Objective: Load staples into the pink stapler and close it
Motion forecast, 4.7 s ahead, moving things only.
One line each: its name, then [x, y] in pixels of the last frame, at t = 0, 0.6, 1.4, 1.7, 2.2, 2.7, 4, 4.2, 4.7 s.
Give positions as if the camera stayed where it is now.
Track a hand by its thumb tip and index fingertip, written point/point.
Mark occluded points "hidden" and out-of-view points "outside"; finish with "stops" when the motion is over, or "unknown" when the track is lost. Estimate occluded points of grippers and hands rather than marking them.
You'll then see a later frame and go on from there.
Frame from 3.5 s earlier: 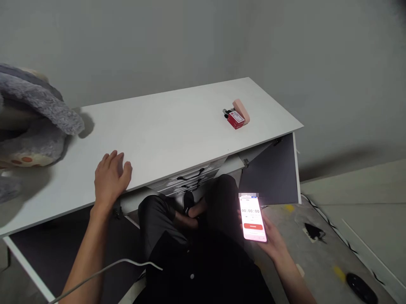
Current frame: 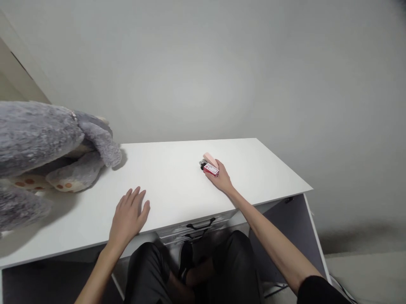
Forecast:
pink stapler: [211, 160] [193, 170] [186, 173] stops
red and white staple box: [211, 169] [188, 180] [180, 182] [179, 184] [136, 183] [133, 183] [124, 188] stops
red and white staple box: hidden hidden [182, 189] [181, 189] [139, 186] [134, 187] [136, 184] stops
red and white staple box: hidden hidden [184, 192] [183, 192] [143, 187] [147, 180] stops
black binder clip: [202, 165] [184, 170] [177, 174] [178, 177] [178, 177] [178, 177] [178, 177] [179, 174] [151, 173]
left hand: [148, 203]/[146, 193] [147, 204]/[146, 194] [183, 197]/[170, 175] [183, 195]/[171, 174] [144, 191]/[128, 179] [138, 189]/[126, 180] [172, 192]/[176, 177] [180, 188]/[184, 176] [153, 181]/[154, 169]
right hand: [207, 174]/[214, 160] [192, 178]/[195, 168] [190, 182]/[190, 173] [192, 181]/[193, 173] [194, 180]/[195, 174] [196, 178]/[196, 175] [197, 178]/[196, 175] [195, 179]/[195, 175] [184, 184]/[190, 170]

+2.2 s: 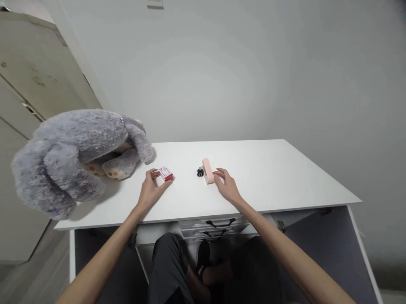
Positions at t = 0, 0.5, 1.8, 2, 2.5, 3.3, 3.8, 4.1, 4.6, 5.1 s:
red and white staple box: [165, 173] [162, 173] [156, 177] stops
black binder clip: [200, 172] [200, 172] [200, 172] [201, 169] [177, 166] stops
left hand: [171, 181]/[158, 170] [166, 179]/[157, 170] [195, 184]/[198, 171] [202, 181]/[206, 171] [178, 173]/[179, 163] [203, 178]/[200, 177] [203, 178]/[201, 179] [204, 180]/[203, 178] [207, 183]/[206, 177] [203, 184]/[202, 178]
right hand: [215, 175]/[216, 170] [218, 174]/[217, 171] [219, 174]/[217, 171] [216, 175]/[216, 170] [206, 178]/[212, 166] [202, 178]/[205, 175] [205, 179]/[205, 175] [205, 177]/[205, 174] [208, 173]/[207, 171] [220, 171]/[225, 165]

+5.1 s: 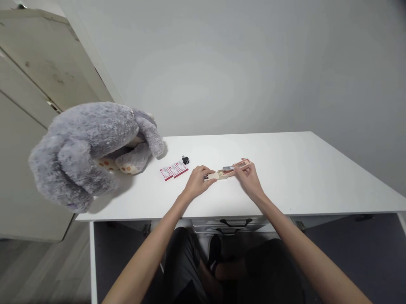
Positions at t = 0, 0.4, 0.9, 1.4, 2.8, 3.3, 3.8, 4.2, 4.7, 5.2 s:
pink stapler: [224, 173] [225, 173] [225, 174] [226, 176] [232, 175] stops
red and white staple box: [181, 167] [181, 167] [181, 167] [181, 167] [181, 167] [182, 167] [183, 167] [196, 177] [205, 181] [204, 182]
strip of metal staples: hidden hidden hidden hidden [233, 178] [236, 180] [205, 186] [210, 183] hidden hidden
left hand: [216, 180]/[216, 173] [212, 174]/[213, 163] [211, 171]/[205, 156] [216, 178]/[216, 161] [221, 182]/[216, 162] [199, 176]/[198, 166] [189, 171]/[182, 159] [202, 186]/[197, 169] [212, 196]/[204, 172] [205, 188]/[203, 174]
right hand: [237, 166]/[242, 160] [239, 173]/[241, 171] [234, 178]/[232, 174] [230, 183]/[225, 175] [236, 177]/[230, 178] [242, 181]/[238, 181] [207, 185]/[207, 186] [213, 182]/[212, 183] [212, 188]/[210, 190] [212, 189]/[210, 192]

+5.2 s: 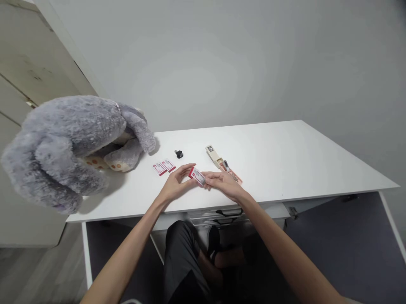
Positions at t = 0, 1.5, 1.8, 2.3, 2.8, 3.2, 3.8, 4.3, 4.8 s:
red and white staple box: [197, 176] [200, 182] [200, 183] [201, 185] [199, 183] [200, 182] [200, 183] [200, 184] [198, 180]
left hand: [197, 181]/[196, 167] [198, 175]/[203, 182] [200, 177]/[204, 189] [200, 178]/[207, 191] [198, 176]/[204, 189] [197, 174]/[201, 188] [198, 177]/[204, 189] [199, 176]/[205, 183] [196, 174]/[202, 174]
right hand: [205, 181]/[203, 185] [205, 182]/[204, 183] [206, 179]/[204, 180] [208, 174]/[207, 176] [207, 175]/[205, 174] [211, 171]/[209, 164] [207, 174]/[206, 174] [206, 176]/[204, 176] [205, 177]/[203, 173]

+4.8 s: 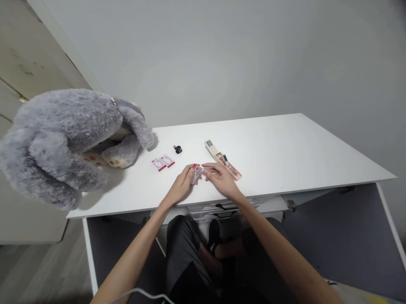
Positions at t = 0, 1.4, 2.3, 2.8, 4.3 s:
pink stapler: [223, 160] [224, 160] [219, 163] [220, 167] [208, 166]
red and white staple box: [196, 174] [174, 168] [170, 171] stops
left hand: [194, 169]/[200, 168] [181, 170]/[177, 164] [204, 162]/[200, 156] [212, 169]/[210, 167] [212, 172]/[208, 176]
right hand: [204, 171]/[202, 167] [232, 171]/[238, 158] [235, 169]/[231, 167] [239, 168]/[239, 162] [208, 164]/[207, 157]

